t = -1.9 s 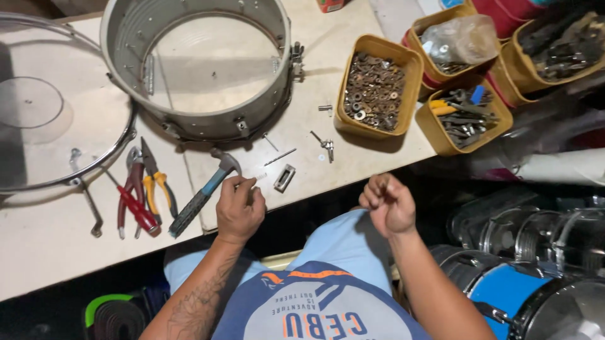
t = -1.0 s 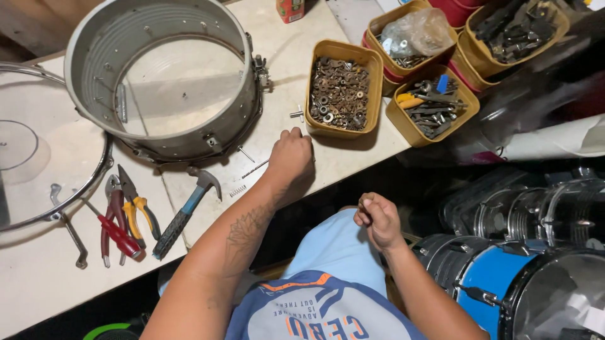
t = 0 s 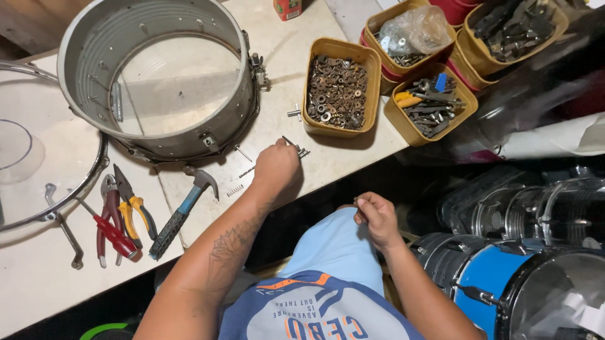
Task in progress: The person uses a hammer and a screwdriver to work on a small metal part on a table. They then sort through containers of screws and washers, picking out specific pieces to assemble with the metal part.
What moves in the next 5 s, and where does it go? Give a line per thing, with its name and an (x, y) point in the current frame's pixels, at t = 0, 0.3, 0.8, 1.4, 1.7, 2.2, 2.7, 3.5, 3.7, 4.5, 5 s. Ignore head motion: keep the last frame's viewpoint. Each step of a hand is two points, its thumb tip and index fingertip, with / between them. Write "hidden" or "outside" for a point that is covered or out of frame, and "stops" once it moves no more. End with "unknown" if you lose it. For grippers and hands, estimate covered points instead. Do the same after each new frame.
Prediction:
long threaded metal rod: hidden hidden hidden (291, 209) (283, 216) (284, 221) (281, 221) (283, 220) (288, 214) (285, 223) (290, 234)
left hand: (292, 158)/(290, 160) (294, 163)/(289, 161) (277, 180)/(275, 155) (277, 211)/(273, 200) (272, 217)/(268, 208) (272, 218)/(269, 210) (269, 218)/(268, 214) (269, 214)/(270, 212) (274, 216)/(274, 211) (276, 228)/(278, 220) (280, 238)/(284, 232)
right hand: (359, 200)/(357, 202) (361, 203)/(360, 205) (329, 199)/(329, 197) (301, 213)/(306, 206) (291, 220)/(296, 216) (290, 227)/(293, 220) (287, 228)/(289, 221) (292, 218)/(295, 226) (304, 200)/(305, 228) (297, 214)/(297, 224) (301, 221)/(306, 240)

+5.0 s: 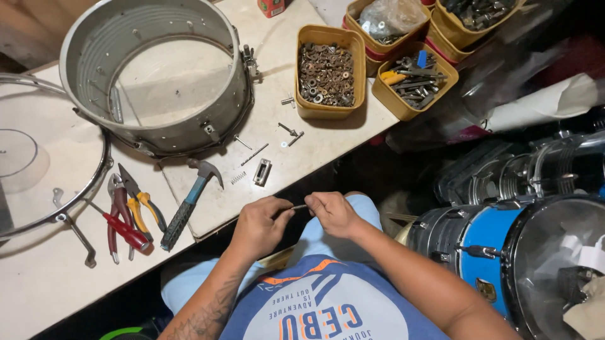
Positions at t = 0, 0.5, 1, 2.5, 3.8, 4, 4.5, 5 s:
long threaded metal rod: (299, 207) (302, 209) (302, 203) (301, 201) (310, 216) (315, 223) (317, 223) (312, 225)
left hand: (290, 211)/(293, 205) (293, 212)/(295, 208) (293, 208)/(295, 204) (289, 207)/(292, 205) (298, 224)/(297, 219) (300, 230)/(301, 231) (301, 230)/(301, 236) (305, 232)/(304, 238)
right hand: (308, 195)/(315, 213) (311, 195)/(319, 221) (314, 193)/(310, 206) (314, 205)/(303, 187) (319, 223)/(320, 200) (324, 221)/(324, 198) (325, 222)/(326, 202) (343, 196)/(321, 179)

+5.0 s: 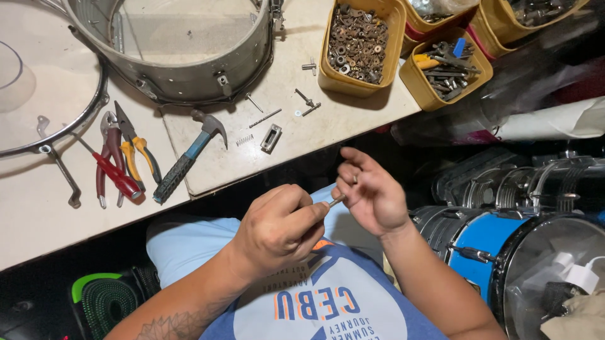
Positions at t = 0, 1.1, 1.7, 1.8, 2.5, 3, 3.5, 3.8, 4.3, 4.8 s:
long threaded metal rod: (335, 202) (339, 200) (334, 199) (334, 199) (328, 202) (329, 204) (332, 205) (327, 202) (330, 198) (323, 196)
left hand: (326, 208)/(324, 214) (330, 209)/(325, 214) (329, 203)/(325, 215) (329, 203)/(324, 216) (320, 207)/(320, 207) (317, 207)/(320, 211) (317, 207)/(322, 213) (318, 205)/(320, 209) (317, 202)/(318, 208) (311, 197)/(316, 202)
right hand: (363, 177)/(342, 155) (339, 202)/(342, 151) (342, 205)/(331, 184) (339, 203)/(330, 187) (336, 190)/(329, 209) (341, 186)/(332, 213) (345, 182)/(335, 212) (341, 186)/(339, 214) (341, 182)/(331, 207) (332, 179)/(335, 207)

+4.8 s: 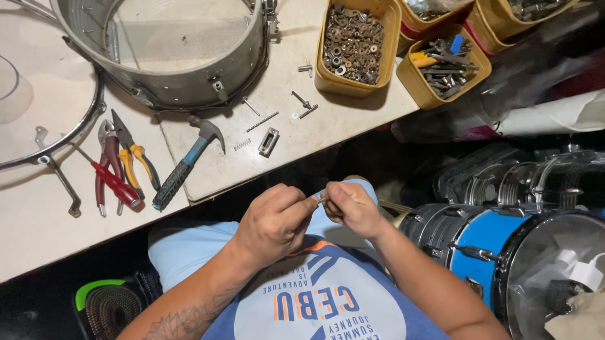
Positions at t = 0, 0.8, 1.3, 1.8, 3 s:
long threaded metal rod: (322, 200) (316, 194) (312, 195) (301, 192) (302, 183)
left hand: (309, 202)/(315, 207) (303, 195)/(299, 209) (304, 196)/(300, 202) (301, 196)/(298, 194) (292, 183)/(294, 185)
right hand: (331, 182)/(335, 210) (323, 192)/(318, 187) (321, 188)/(315, 194) (314, 197)/(314, 190) (304, 191)/(304, 182)

